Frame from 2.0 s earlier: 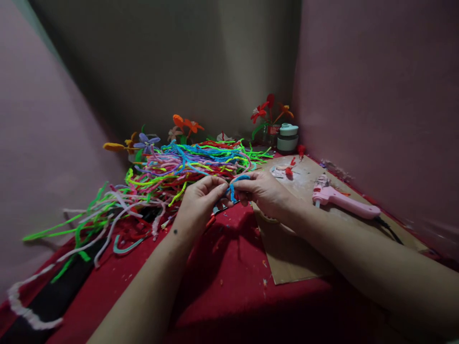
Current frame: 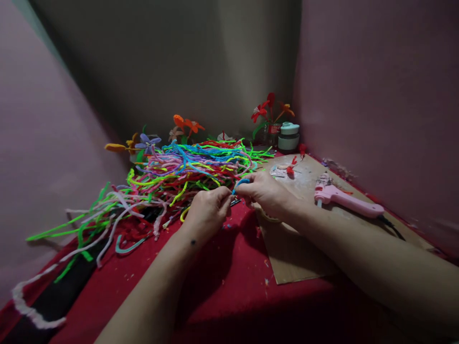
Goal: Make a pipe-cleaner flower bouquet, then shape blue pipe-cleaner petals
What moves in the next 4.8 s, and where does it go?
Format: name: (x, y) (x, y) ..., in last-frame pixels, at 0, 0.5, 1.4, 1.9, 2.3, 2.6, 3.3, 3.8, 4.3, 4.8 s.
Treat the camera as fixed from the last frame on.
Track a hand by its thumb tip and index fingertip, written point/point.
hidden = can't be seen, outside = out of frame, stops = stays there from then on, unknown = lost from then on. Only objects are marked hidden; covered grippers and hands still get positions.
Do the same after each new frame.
blue pipe-cleaner petal: (239, 183) (246, 182) (230, 171) (287, 173) (285, 175) stops
blue pipe cleaner: hidden hidden hidden hidden hidden hidden hidden hidden (151, 123) (170, 141)
left hand: (231, 198)/(229, 210) (227, 202)/(231, 202) (222, 186)/(224, 196) (274, 181)/(272, 191) (273, 180)/(269, 186) (236, 154)/(234, 161) (182, 131)/(189, 133) (178, 151)/(184, 152) (166, 126)/(166, 125) (183, 140)/(185, 140)
right hand: (240, 194)/(244, 198) (235, 190)/(246, 193) (225, 184)/(229, 207) (232, 308)/(243, 289) (237, 302)/(243, 281) (229, 304)/(242, 289) (234, 285)/(238, 285) (234, 290)/(225, 291) stops

